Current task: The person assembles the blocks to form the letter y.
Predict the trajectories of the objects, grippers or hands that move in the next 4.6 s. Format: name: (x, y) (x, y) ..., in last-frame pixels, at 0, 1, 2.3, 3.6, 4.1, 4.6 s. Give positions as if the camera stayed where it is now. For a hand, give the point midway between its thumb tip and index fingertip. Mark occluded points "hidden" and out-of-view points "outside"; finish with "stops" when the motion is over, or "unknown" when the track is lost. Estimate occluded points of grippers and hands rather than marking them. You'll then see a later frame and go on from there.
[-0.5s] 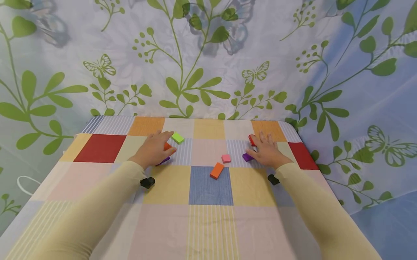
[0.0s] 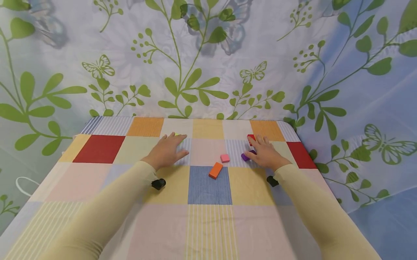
small pink block: (225, 158) (225, 158) (225, 158) (224, 156) (215, 154) (206, 155)
left hand: (190, 145) (214, 156) (226, 157) (227, 157) (217, 155) (209, 156)
right hand: (250, 145) (248, 154) (248, 163) stops

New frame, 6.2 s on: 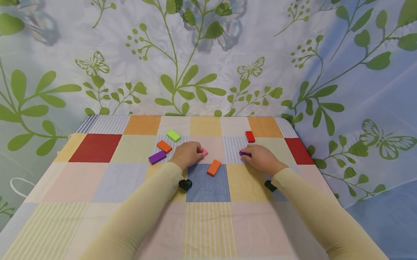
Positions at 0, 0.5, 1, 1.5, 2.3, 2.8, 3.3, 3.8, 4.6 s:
purple block: (245, 153) (246, 153) (246, 153) (246, 153) (235, 147) (224, 144) (215, 145) (210, 146) (210, 147)
right hand: (245, 155) (246, 155) (246, 155) (247, 155) (237, 149) (225, 146) (216, 146) (211, 148) (213, 148)

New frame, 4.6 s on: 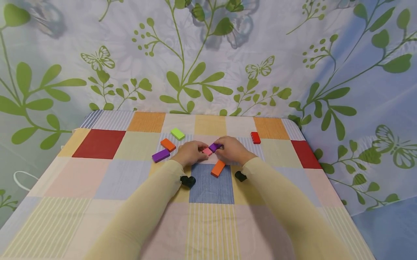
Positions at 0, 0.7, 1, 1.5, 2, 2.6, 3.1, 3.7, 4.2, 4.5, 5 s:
right hand: (218, 148) (217, 148) (217, 148) (217, 149) (219, 148) (230, 141) (251, 137) (259, 141) stops

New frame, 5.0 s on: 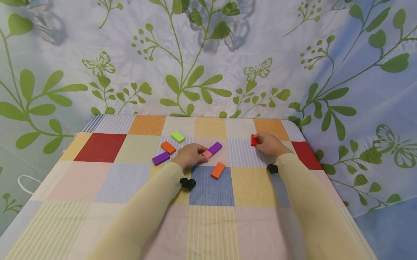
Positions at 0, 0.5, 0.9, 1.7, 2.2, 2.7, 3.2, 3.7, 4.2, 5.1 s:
red block: (254, 140) (248, 139) (243, 138) (236, 138) (231, 138) (227, 139) (226, 140) stops
right hand: (258, 143) (252, 142) (248, 141) (240, 141) (234, 140) (230, 141) stops

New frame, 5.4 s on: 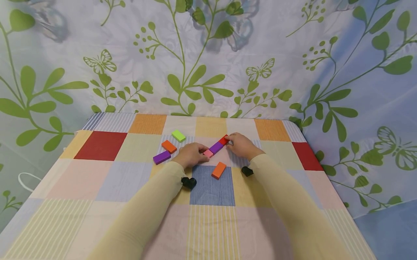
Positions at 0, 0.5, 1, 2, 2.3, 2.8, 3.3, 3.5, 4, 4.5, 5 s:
left hand: (212, 155) (212, 156) (212, 156) (212, 155) (212, 155) (211, 155) (192, 145) (184, 144) (174, 149) (168, 146) (173, 139)
right hand: (229, 142) (226, 145) (220, 151) (221, 154) stops

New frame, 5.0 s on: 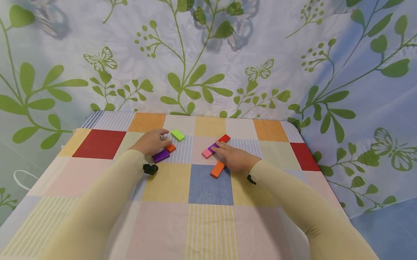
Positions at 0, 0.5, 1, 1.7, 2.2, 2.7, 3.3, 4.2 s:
lime green block: (178, 134) (178, 134) (179, 135) (179, 134) (180, 134) (185, 135) (190, 136) (193, 138)
left hand: (172, 137) (179, 136) (181, 137) (181, 137) (182, 137) (187, 138) (192, 139) (196, 141)

